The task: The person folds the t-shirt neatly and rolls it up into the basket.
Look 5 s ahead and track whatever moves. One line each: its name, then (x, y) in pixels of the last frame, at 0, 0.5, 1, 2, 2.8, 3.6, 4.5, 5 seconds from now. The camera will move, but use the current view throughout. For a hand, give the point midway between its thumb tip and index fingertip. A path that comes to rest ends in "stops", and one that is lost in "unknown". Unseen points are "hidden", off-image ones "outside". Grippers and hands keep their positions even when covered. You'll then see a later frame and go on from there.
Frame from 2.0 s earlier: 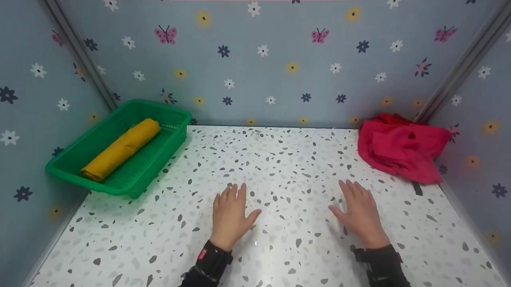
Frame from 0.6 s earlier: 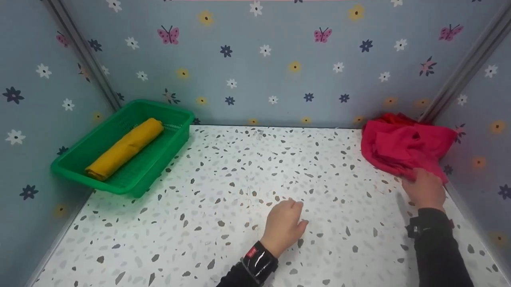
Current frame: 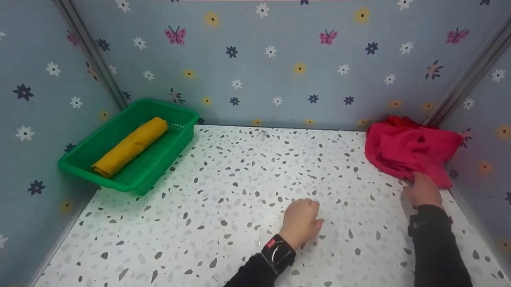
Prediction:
pink t-shirt: (412, 153) (412, 153) (402, 160) (344, 176) (330, 197) (305, 196) (301, 195) (302, 185)
left hand: (313, 212) (319, 200) (312, 188) (311, 172) (274, 166) (244, 169) (231, 170) (220, 161)
right hand: (403, 177) (403, 176) (395, 167) (353, 165) (349, 174) (335, 180) (342, 182) (366, 172)

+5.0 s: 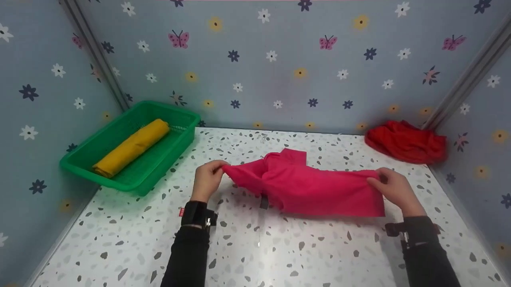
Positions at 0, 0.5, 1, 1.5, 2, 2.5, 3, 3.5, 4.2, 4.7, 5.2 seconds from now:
pink t-shirt: (302, 187) (293, 178) (287, 177) (279, 187) (278, 194) stops
left hand: (220, 163) (201, 153) (188, 144) (183, 155) (187, 170) (199, 170) (245, 197) (278, 215) (306, 240) (304, 237) (301, 237)
right hand: (364, 175) (372, 161) (369, 164) (342, 192) (331, 208) (339, 187) (327, 170) (313, 169) (310, 171) (313, 174) (315, 176)

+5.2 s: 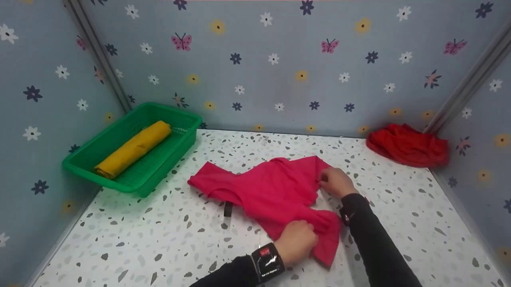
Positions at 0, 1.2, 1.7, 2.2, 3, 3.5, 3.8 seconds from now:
pink t-shirt: (276, 198) (294, 182) (293, 181) (294, 182) (296, 190) (294, 201) hidden
left hand: (302, 240) (217, 157) (191, 150) (171, 144) (153, 146) (190, 146) unknown
right hand: (316, 179) (360, 150) (379, 149) (396, 147) (431, 166) (370, 161) unknown

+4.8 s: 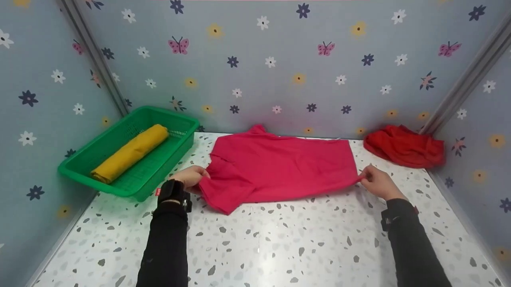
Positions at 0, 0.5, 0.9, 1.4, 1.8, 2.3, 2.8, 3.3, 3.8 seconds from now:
pink t-shirt: (278, 167) (279, 168) (279, 168) (279, 168) (279, 168) (279, 178) (280, 202) (275, 182) (286, 82)
left hand: (204, 178) (206, 178) (204, 175) (200, 173) (203, 180) (198, 195) (193, 217) (201, 168) (184, 92)
right hand: (356, 175) (350, 182) (348, 182) (345, 176) (341, 186) (343, 202) (355, 227) (342, 171) (378, 105)

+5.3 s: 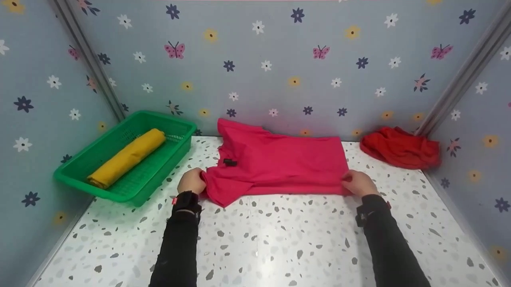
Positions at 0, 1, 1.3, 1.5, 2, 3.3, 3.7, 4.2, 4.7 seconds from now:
pink t-shirt: (278, 163) (278, 162) (278, 163) (278, 163) (278, 163) (275, 173) (275, 176) (275, 187) (274, 192)
left hand: (198, 173) (189, 173) (195, 172) (197, 171) (196, 168) (190, 180) (187, 184) (185, 191) (183, 195)
right hand: (337, 176) (342, 167) (342, 167) (343, 166) (341, 168) (354, 194) (354, 203) (356, 207) (357, 210)

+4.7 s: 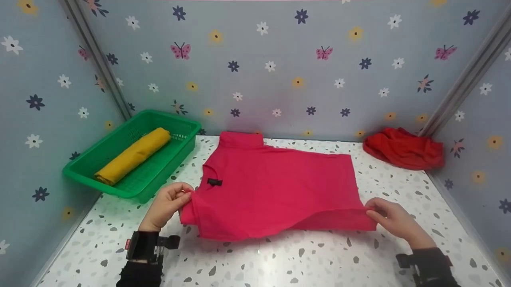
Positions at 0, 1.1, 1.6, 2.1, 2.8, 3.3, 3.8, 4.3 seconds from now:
left hand: (187, 192) (185, 200) (182, 224) (182, 226) (176, 207) (179, 186) (183, 170) (187, 163)
right hand: (359, 209) (362, 216) (364, 230) (366, 237) (368, 235) (366, 219) (366, 216) (366, 212)

